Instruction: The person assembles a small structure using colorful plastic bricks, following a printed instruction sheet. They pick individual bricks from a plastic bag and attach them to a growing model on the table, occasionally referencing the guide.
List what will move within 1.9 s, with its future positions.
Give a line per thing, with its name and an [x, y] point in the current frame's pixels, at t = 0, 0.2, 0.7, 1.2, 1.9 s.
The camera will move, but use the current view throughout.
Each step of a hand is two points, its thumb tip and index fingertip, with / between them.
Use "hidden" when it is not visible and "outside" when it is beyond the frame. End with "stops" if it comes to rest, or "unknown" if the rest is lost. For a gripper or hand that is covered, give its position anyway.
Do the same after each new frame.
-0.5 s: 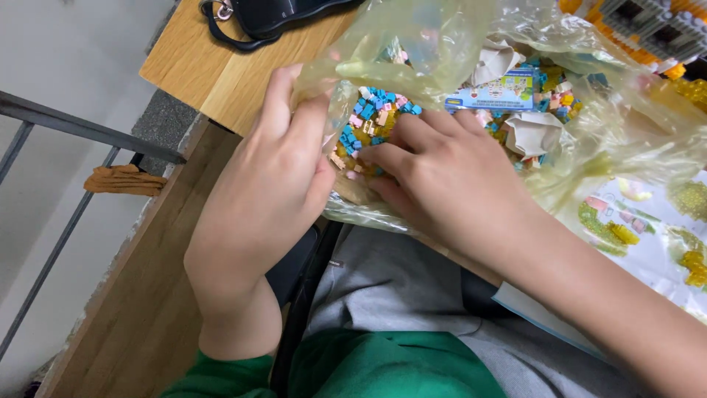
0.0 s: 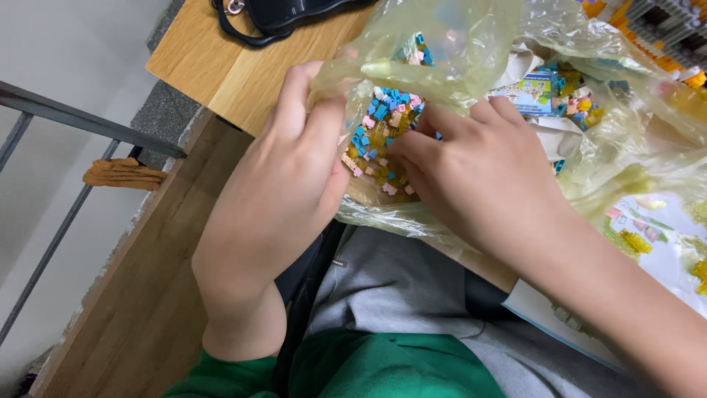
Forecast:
yellow-green plastic bag of small bricks: [475, 111] [468, 108] [483, 118] [500, 112] [493, 99]
left hand: [319, 162]/[359, 91] [318, 160]/[357, 74] [339, 163]/[362, 88] [339, 143]/[353, 61] [326, 131]/[349, 3]
right hand: [403, 151]/[400, 151] [423, 154]/[407, 145] [445, 210]/[436, 174] [428, 185]/[431, 116] [480, 81]/[492, 89]

